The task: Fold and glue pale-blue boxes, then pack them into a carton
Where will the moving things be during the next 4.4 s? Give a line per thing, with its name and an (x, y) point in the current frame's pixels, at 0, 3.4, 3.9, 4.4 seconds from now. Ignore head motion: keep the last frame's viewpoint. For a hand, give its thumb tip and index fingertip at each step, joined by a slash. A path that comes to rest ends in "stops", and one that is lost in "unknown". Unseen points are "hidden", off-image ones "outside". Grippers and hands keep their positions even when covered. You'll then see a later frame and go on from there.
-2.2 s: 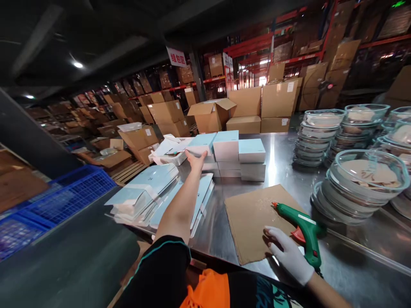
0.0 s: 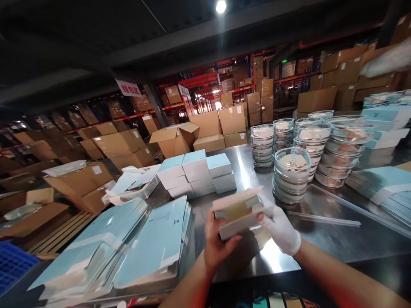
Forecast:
pale-blue box: (239, 213) (227, 216) (229, 218) (233, 223)
left hand: (240, 236)/(229, 216) (221, 210)/(212, 201) (227, 214)/(217, 204) (215, 212)/(210, 203)

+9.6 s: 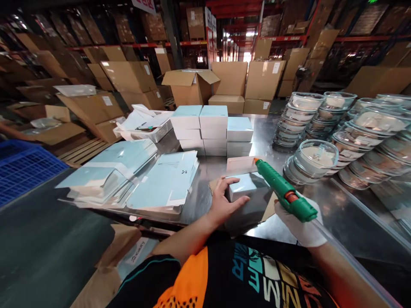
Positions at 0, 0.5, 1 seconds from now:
left hand: (248, 196)/(238, 182) (248, 195)/(238, 180) (233, 182)/(228, 175)

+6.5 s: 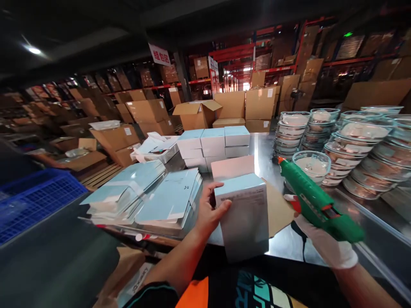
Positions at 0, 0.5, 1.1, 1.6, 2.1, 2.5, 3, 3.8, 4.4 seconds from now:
green hot glue gun: (315, 201) (279, 204) (285, 212) (299, 228) stops
pale-blue box: (243, 212) (250, 213) (252, 220) (260, 215) (257, 213) (262, 191) (297, 161) (255, 217) (258, 210)
round glass container: (312, 165) (312, 165) (312, 165) (312, 165) (312, 165) (312, 165) (307, 175) (293, 198) hidden
left hand: (230, 200)/(221, 187) (249, 209)/(238, 192) (239, 203)/(230, 187) (249, 213)/(240, 198) (246, 217)/(251, 208) (245, 193)/(241, 161) (280, 177)/(290, 181) (249, 220)/(241, 197) (245, 213)/(247, 204)
right hand: (295, 211)/(292, 199) (267, 212)/(272, 214) (286, 201)/(291, 213) (272, 210)/(273, 187) (277, 218)/(267, 209) (294, 194)/(293, 169) unknown

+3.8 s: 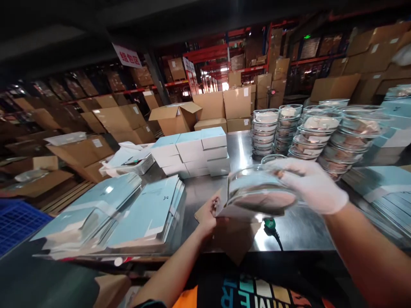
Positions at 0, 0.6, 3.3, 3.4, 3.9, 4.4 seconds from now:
pale-blue box: (236, 214) (228, 205) (218, 209) (215, 210) (204, 211) (227, 213)
left hand: (230, 218)/(222, 197) (222, 213)/(225, 204) (217, 208)/(217, 198) (217, 209)/(213, 200) (217, 215)/(222, 211) (228, 235)/(219, 205)
right hand: (270, 172)/(270, 174) (246, 196)/(243, 193) (239, 193)/(236, 185) (237, 202)/(239, 187) (239, 213)/(230, 209) (250, 204)/(255, 183)

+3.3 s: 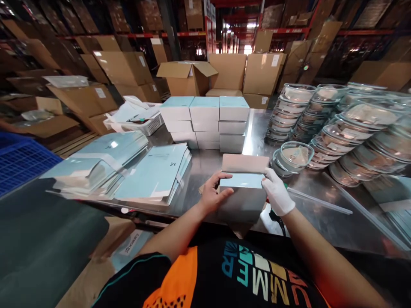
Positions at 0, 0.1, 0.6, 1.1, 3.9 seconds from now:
pale-blue box: (243, 192) (240, 193) (233, 194) (248, 198) (173, 92)
pale-blue box: (153, 172) (153, 172) (153, 172) (153, 172) (192, 166)
left hand: (234, 188)/(231, 177) (233, 189)/(227, 179) (234, 196)/(238, 193) (236, 214)/(228, 184) (175, 151)/(171, 153)
right hand: (258, 177)/(254, 168) (254, 186)/(257, 170) (255, 197)/(246, 192) (267, 190)/(277, 170) (231, 187)/(226, 177)

